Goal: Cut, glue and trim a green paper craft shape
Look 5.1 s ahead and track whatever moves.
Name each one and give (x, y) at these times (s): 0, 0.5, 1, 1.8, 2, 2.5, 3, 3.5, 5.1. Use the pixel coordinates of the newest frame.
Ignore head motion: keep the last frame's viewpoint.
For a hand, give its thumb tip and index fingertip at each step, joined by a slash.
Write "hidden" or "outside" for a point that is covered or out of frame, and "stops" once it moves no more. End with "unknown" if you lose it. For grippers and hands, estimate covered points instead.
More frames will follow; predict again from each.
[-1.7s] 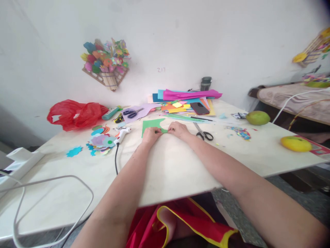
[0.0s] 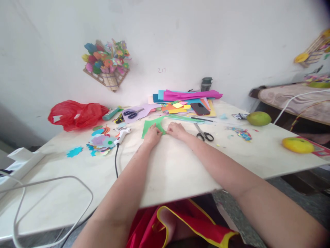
green paper sheet: (154, 123) (156, 125) (156, 124) (156, 125) (156, 125) (148, 127) (150, 127) stops
left hand: (161, 133)/(161, 135) (162, 133)/(160, 136) (162, 133)/(160, 136) (162, 132)/(159, 125) (162, 131)/(159, 125) (163, 131)/(166, 123) (162, 133)/(166, 124) (162, 132)/(165, 129) (172, 137)/(174, 133)
right hand: (166, 132)/(168, 133) (166, 131)/(169, 134) (164, 132)/(168, 134) (165, 133)/(169, 134) (170, 132)/(173, 133) (169, 132)/(173, 133) (173, 132)/(176, 132) unknown

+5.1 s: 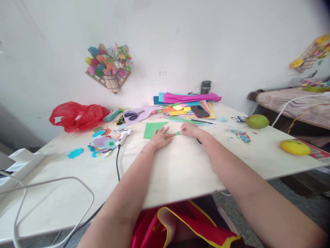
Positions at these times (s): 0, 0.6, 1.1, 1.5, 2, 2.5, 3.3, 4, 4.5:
left hand: (172, 139)/(175, 135) (169, 139)/(170, 137) (170, 142)/(170, 136) (169, 142)/(169, 134) (157, 138)/(157, 137) (157, 139)/(157, 137) (155, 138)/(156, 137) stops

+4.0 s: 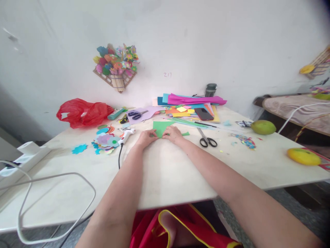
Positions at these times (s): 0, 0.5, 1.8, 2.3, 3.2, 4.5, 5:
left hand: (157, 138)/(157, 138) (158, 138)/(156, 138) (156, 138)/(154, 139) (155, 138)/(153, 139) (155, 138)/(152, 141) (156, 135)/(151, 128) unknown
right hand: (162, 137)/(162, 137) (162, 137)/(162, 137) (160, 137)/(162, 138) (159, 137)/(162, 138) (158, 137)/(162, 139) (159, 136)/(160, 135) (163, 134)/(162, 128)

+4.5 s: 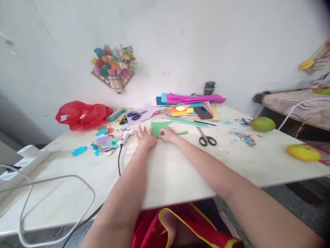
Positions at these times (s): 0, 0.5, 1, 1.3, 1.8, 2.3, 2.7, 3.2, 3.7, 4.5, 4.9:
right hand: (159, 136)/(160, 135) (162, 134)/(162, 128) (162, 134)/(162, 128) (162, 134)/(162, 128) (161, 135)/(163, 128) (170, 132)/(170, 126) (168, 133)/(167, 126) (163, 138)/(161, 132) (164, 138)/(162, 132) (162, 137)/(162, 131) (164, 140)/(160, 132)

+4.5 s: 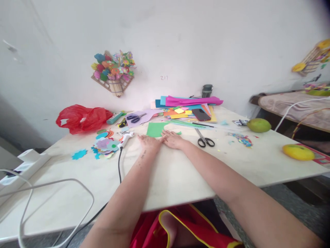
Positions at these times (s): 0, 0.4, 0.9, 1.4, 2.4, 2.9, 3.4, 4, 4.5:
white hot glue gun: (127, 137) (127, 137) (127, 137) (127, 137) (125, 131) (127, 130) (155, 122) (155, 133) (156, 133)
right hand: (161, 140)/(161, 133) (163, 142)/(160, 135) (174, 134)/(172, 130) (178, 133)/(175, 129) (175, 134)/(175, 136) (172, 133)/(173, 134) (161, 126)/(158, 131) (164, 131)/(162, 132) (161, 134)/(160, 136)

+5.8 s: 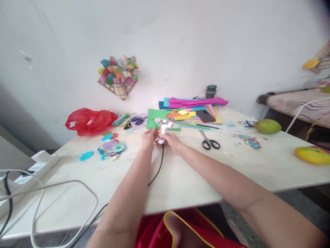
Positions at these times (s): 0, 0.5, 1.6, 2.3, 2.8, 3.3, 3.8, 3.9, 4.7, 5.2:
green paper sheet: (155, 116) (149, 126) (159, 133) (165, 136) (165, 139) stops
white hot glue gun: (164, 127) (167, 125) (180, 118) (174, 120) (172, 124) (171, 125) (172, 125) (172, 126) (175, 126) (175, 126)
left hand: (156, 127)/(155, 130) (141, 132)/(140, 130) (153, 127)/(152, 128) (160, 132)/(160, 132) (160, 139)/(156, 137) (159, 138)/(158, 139) (156, 137)/(157, 139) stops
right hand: (160, 135)/(160, 137) (162, 133)/(162, 130) (178, 124)/(181, 119) (169, 127)/(171, 127) (168, 131)/(169, 130) (167, 131)/(168, 131) (168, 132)/(169, 132) (168, 134)/(170, 133) (169, 133)/(173, 134) (170, 133)/(174, 134)

